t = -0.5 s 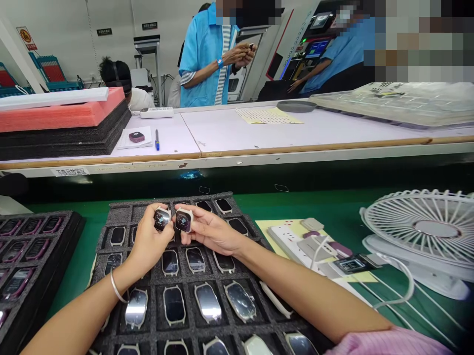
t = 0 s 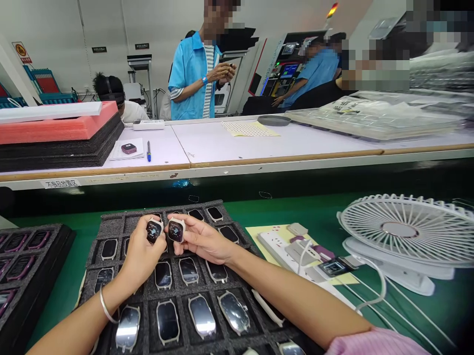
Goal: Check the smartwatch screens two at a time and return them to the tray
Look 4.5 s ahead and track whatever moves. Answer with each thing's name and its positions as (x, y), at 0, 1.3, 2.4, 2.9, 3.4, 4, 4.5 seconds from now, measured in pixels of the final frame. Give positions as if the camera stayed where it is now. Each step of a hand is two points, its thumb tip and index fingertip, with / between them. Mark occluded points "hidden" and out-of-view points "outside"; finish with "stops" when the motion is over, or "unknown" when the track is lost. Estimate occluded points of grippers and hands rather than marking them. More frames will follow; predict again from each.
cream-cased smartwatch: (154, 231) (156, 232) (164, 229) (165, 229) (165, 228) (168, 233) (167, 233)
cream-cased smartwatch: (176, 231) (177, 234) (181, 224) stops
right hand: (184, 236)/(169, 218) (184, 237)/(169, 221) (182, 228)/(176, 214) (180, 231)/(176, 216) (180, 234)/(176, 215) (182, 226)/(178, 216) (182, 232)/(178, 217)

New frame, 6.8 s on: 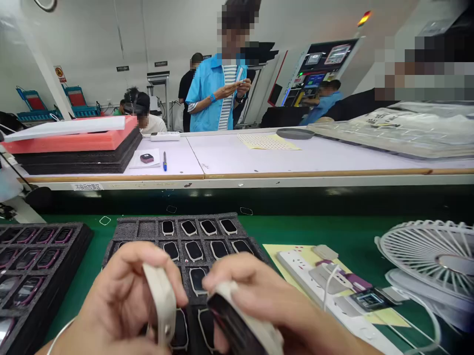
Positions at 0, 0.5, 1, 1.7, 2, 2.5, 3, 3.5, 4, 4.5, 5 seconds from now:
cream-cased smartwatch: (160, 304) (160, 277) (129, 208) (160, 207) (159, 201) (157, 188) (158, 198) (156, 199) (161, 201) (161, 205) (159, 200)
cream-cased smartwatch: (244, 323) (313, 312) (270, 208) (185, 205) (186, 199) (184, 188) (181, 196) stops
left hand: (170, 323)/(162, 244) outside/(166, 229) (143, 221)/(134, 188) (167, 219)/(158, 193) (162, 209)/(156, 186) (159, 195)/(155, 170) (168, 211)/(157, 180) (167, 209)/(157, 182) (163, 208)/(160, 183) (161, 207)/(160, 186) (157, 206)/(157, 182)
right hand: outside/(222, 287) (355, 354)/(277, 259) (283, 212)/(261, 183) (192, 205)/(182, 191) (192, 193)/(183, 187) (191, 177)/(178, 175) (183, 209)/(176, 181) (182, 209)/(174, 184) (181, 207)/(176, 184) (178, 207)/(175, 188) (183, 193)/(174, 185)

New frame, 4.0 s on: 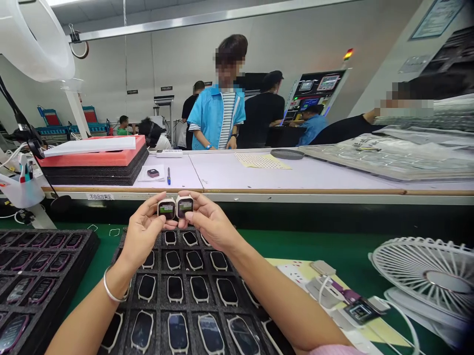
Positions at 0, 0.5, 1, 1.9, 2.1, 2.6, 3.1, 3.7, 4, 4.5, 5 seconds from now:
cream-cased smartwatch: (167, 209) (167, 212) (165, 208) (132, 175) (127, 175) (127, 177) (129, 179) (132, 187) (136, 188) (139, 194) (158, 225)
cream-cased smartwatch: (185, 207) (185, 210) (183, 208) (157, 173) (152, 173) (153, 175) (156, 175) (159, 183) (161, 184) (162, 191) (191, 239)
left hand: (169, 214)/(166, 194) (167, 214)/(167, 196) (164, 212)/(164, 193) (143, 187)/(135, 156) (139, 187)/(129, 157) (141, 188)/(131, 159) (145, 188)/(133, 160) (144, 188)/(137, 169) (143, 193)/(139, 173) (143, 198)/(142, 178) (157, 229)/(159, 208)
right hand: (184, 214)/(180, 196) (181, 214)/(179, 198) (186, 203)/(178, 196) (161, 188)/(153, 160) (155, 187)/(146, 161) (154, 187)/(149, 162) (157, 190)/(152, 162) (161, 187)/(154, 169) (161, 193)/(156, 173) (160, 199)/(157, 179) (195, 227)/(182, 225)

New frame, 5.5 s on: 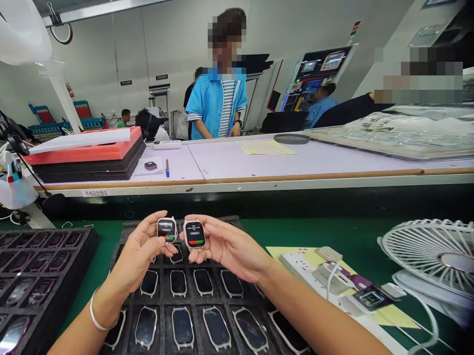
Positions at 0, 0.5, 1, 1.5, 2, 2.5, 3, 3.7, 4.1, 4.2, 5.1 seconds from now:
cream-cased smartwatch: (167, 230) (171, 234) (170, 237) (130, 228) (133, 233) stops
cream-cased smartwatch: (195, 234) (194, 233) (191, 236) (163, 233) (150, 234) hidden hidden hidden hidden hidden hidden
cream-cased smartwatch: hidden hidden hidden hidden hidden (171, 232) (158, 227) (160, 228) (164, 234) stops
cream-cased smartwatch: hidden hidden hidden hidden hidden (190, 233) (210, 217) (176, 236) (179, 241) stops
left hand: (168, 234)/(167, 212) (167, 229)/(171, 218) (174, 234)/(172, 224) (134, 233)/(134, 218) (138, 237)/(136, 216) (179, 231)/(173, 229) (166, 226)/(164, 223) (167, 233)/(165, 218) (170, 238)/(168, 223) (171, 238)/(168, 222) (171, 242)/(170, 226)
right hand: (201, 223)/(185, 218) (194, 229)/(187, 221) (186, 234)/(185, 228) (163, 244)/(155, 226) (157, 234)/(156, 215) (189, 230)/(193, 230) (206, 215)/(207, 215) (180, 235)/(169, 226) (185, 242)/(172, 230) stops

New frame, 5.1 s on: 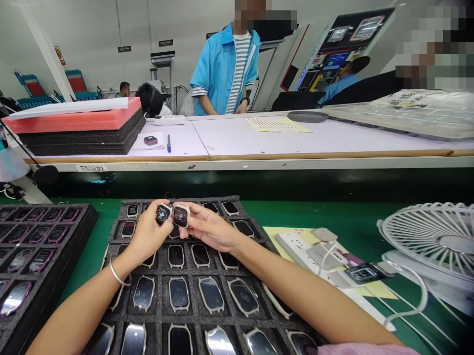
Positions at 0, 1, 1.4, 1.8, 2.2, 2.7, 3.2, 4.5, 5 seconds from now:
cream-cased smartwatch: (163, 213) (163, 214) (163, 213) (162, 214) (163, 214) (162, 214) (169, 212) (172, 214) (173, 213)
cream-cased smartwatch: (180, 215) (181, 215) (182, 216) (181, 216) (181, 216) (181, 218) (188, 209) stops
left hand: (169, 219)/(169, 204) (171, 217)/(170, 203) (171, 217)/(170, 203) (172, 217)/(170, 203) (173, 217)/(170, 203) (173, 217)/(170, 204) (169, 207)/(168, 198) (176, 217)/(173, 206) (177, 221)/(173, 204)
right hand: (188, 219)/(174, 206) (189, 219)/(174, 206) (189, 219)/(174, 206) (189, 219)/(174, 207) (189, 220)/(174, 208) (189, 220)/(174, 208) (191, 204)/(183, 199) (188, 219)/(184, 204) (189, 222)/(185, 202)

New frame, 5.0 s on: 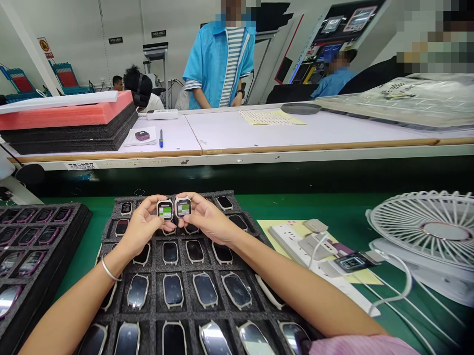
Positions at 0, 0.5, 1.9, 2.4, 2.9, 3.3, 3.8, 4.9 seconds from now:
cream-cased smartwatch: (165, 210) (167, 213) (166, 211) (163, 217) (158, 228) (165, 210) stops
cream-cased smartwatch: (183, 207) (184, 209) (183, 209) (176, 225) (221, 269) (186, 208) stops
right hand: (181, 219)/(177, 199) (182, 206)/(178, 200) (181, 215)/(177, 200) (182, 244)/(169, 211) (216, 267)/(194, 219) (192, 199)/(182, 196) stops

